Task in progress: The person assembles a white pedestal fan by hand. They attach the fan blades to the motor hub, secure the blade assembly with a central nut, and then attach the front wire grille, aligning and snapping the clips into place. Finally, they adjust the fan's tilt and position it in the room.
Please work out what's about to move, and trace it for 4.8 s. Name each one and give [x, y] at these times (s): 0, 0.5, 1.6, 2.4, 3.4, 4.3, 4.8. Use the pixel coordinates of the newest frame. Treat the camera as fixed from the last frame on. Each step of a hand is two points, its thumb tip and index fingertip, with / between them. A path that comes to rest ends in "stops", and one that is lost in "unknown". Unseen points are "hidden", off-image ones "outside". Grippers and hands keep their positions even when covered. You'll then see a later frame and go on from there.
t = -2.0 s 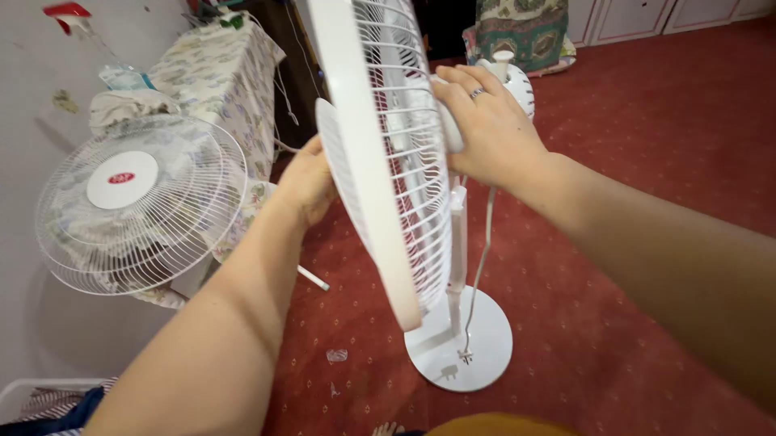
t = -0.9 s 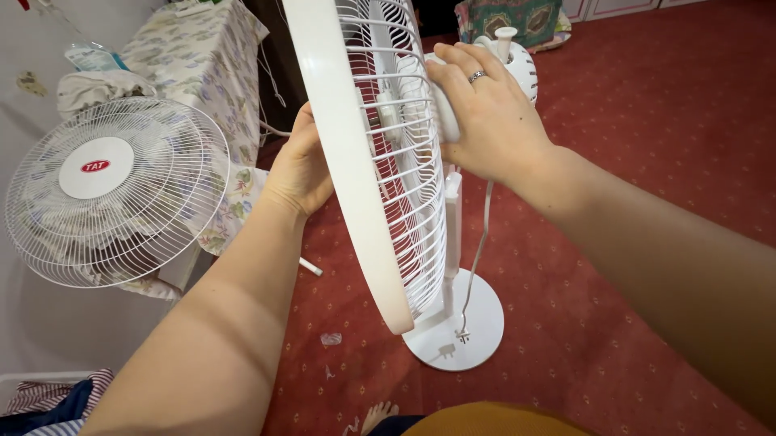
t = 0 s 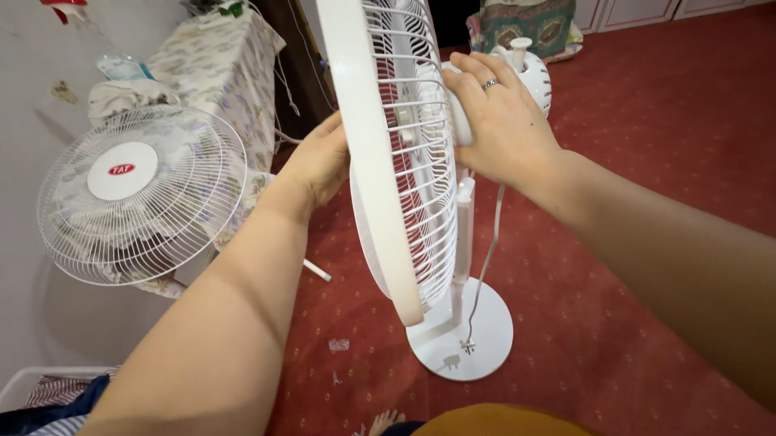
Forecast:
white pedestal fan: [445, 163] [458, 142] [443, 130] stops
white three-blade fan propeller: [378, 151] [385, 136] [415, 157] [415, 157] [415, 157] [401, 137] [391, 133]
white plastic blade nut: hidden hidden hidden hidden [263, 88] [330, 156] [331, 147]
left hand: [368, 113]/[380, 106] [344, 118]/[373, 129] [276, 148]/[294, 143] [234, 103]/[232, 95] [258, 94]/[269, 83] [332, 163]/[329, 149] [334, 163]/[330, 140]
right hand: [440, 140]/[445, 69] [509, 193]/[501, 165] [324, 174]/[326, 178] [232, 142]/[237, 150] [337, 190]/[343, 194] [374, 160]/[375, 169] [360, 135]/[353, 152]

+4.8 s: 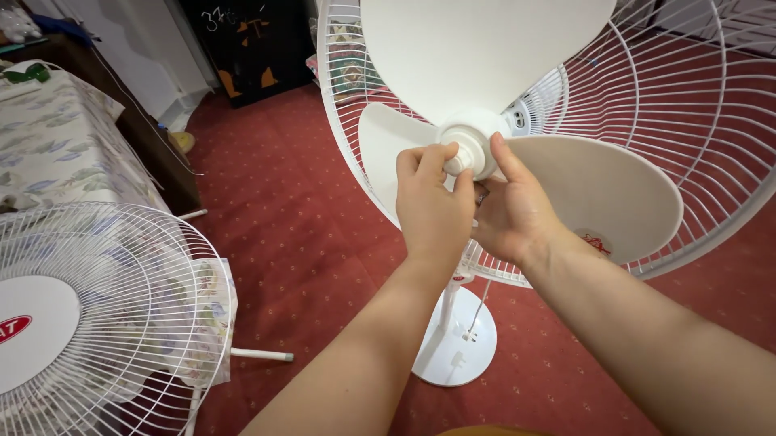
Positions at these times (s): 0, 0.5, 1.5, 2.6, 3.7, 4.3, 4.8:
left hand: [468, 174]/[456, 152] [458, 158]/[441, 156] [465, 162]/[459, 149] [468, 170]/[433, 150] [465, 174]/[456, 146] [460, 162]/[447, 158] [464, 163]/[460, 144]

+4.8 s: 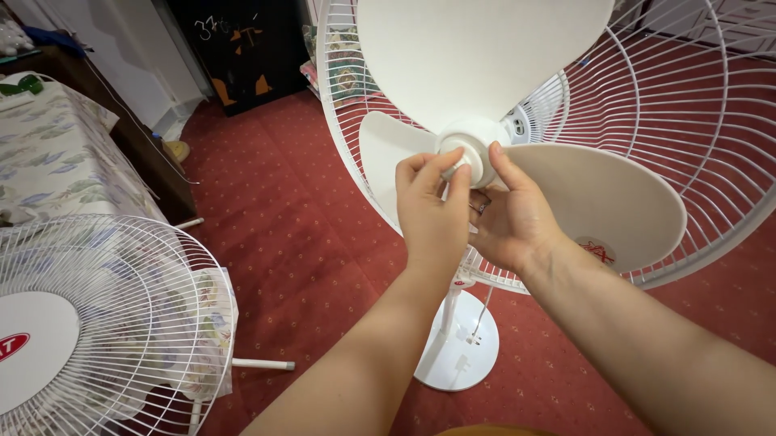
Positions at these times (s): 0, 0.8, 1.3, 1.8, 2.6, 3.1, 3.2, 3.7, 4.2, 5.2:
white plastic blade nut: [458, 162] [455, 163] [460, 158] [461, 162] [464, 158] [458, 161] [458, 162] [468, 160] [472, 159] [473, 154]
left hand: [467, 169]/[463, 149] [465, 171]/[436, 172] [473, 158]/[466, 152] [471, 169]/[460, 154] [469, 176]/[473, 156] [458, 157]/[446, 167] [467, 168]/[446, 159] [472, 167]/[466, 149] [471, 179]/[477, 160] [482, 187]/[488, 149]

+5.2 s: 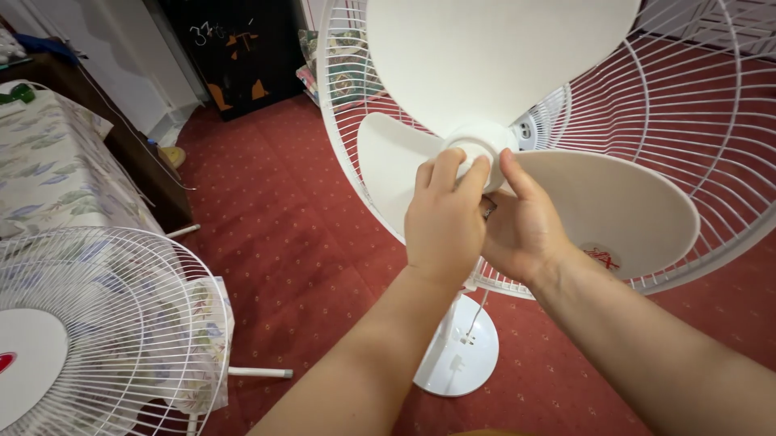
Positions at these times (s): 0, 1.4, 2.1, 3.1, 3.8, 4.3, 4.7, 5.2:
left hand: [480, 198]/[486, 159] [471, 184]/[475, 162] [468, 186]/[479, 164] [476, 166]/[453, 178] [484, 188]/[441, 153] [460, 168]/[440, 175] [467, 180]/[447, 177] [457, 168]/[448, 185]
right hand: [507, 148]/[452, 171] [502, 146]/[457, 176] [505, 148]/[458, 179] [504, 154]/[459, 185] stops

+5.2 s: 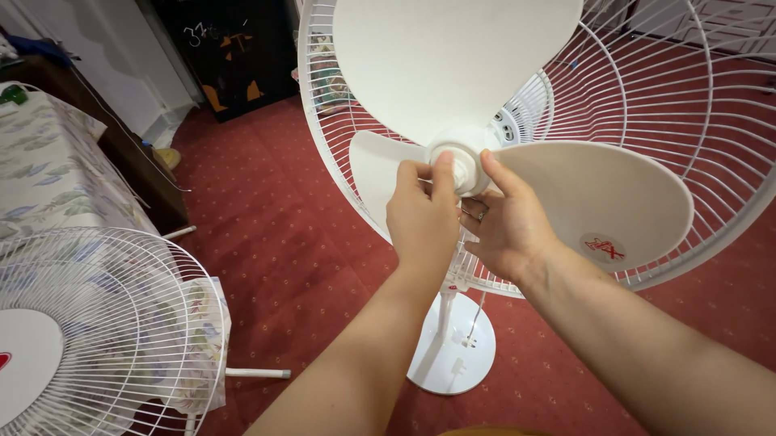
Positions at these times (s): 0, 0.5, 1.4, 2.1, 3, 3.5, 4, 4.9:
left hand: [447, 164]/[439, 181] [444, 160]/[443, 170] [464, 175]/[443, 157] [463, 191]/[442, 165] [477, 182]/[440, 174] [447, 154]/[456, 190] [477, 176]/[438, 181] [480, 176]/[443, 182]
right hand: [490, 152]/[448, 185] [493, 151]/[451, 184] [492, 149]/[446, 183] [491, 148]/[449, 183] [491, 147]/[451, 188] [489, 147]/[459, 188] [498, 129]/[449, 175] [489, 128]/[441, 160]

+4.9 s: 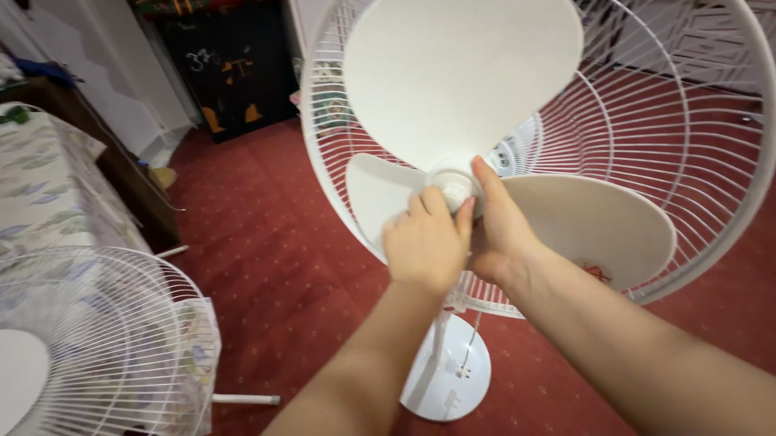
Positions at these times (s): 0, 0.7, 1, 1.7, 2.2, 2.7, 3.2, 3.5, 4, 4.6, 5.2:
left hand: [473, 202]/[437, 207] [477, 192]/[460, 214] [480, 193]/[445, 203] [476, 206]/[444, 209] [460, 181]/[467, 212] [472, 198]/[440, 208] [459, 181]/[461, 212] [469, 196]/[440, 210] [446, 182]/[477, 204] [471, 190]/[442, 210] [461, 210]/[445, 230]
right hand: [480, 158]/[436, 186] [495, 157]/[445, 182] [488, 162]/[450, 190] [491, 155]/[451, 186] [488, 160]/[452, 193] [485, 163]/[456, 194] [491, 157]/[446, 181] [484, 163]/[444, 187] [489, 165]/[450, 187] [487, 162]/[446, 182] [500, 165]/[453, 191]

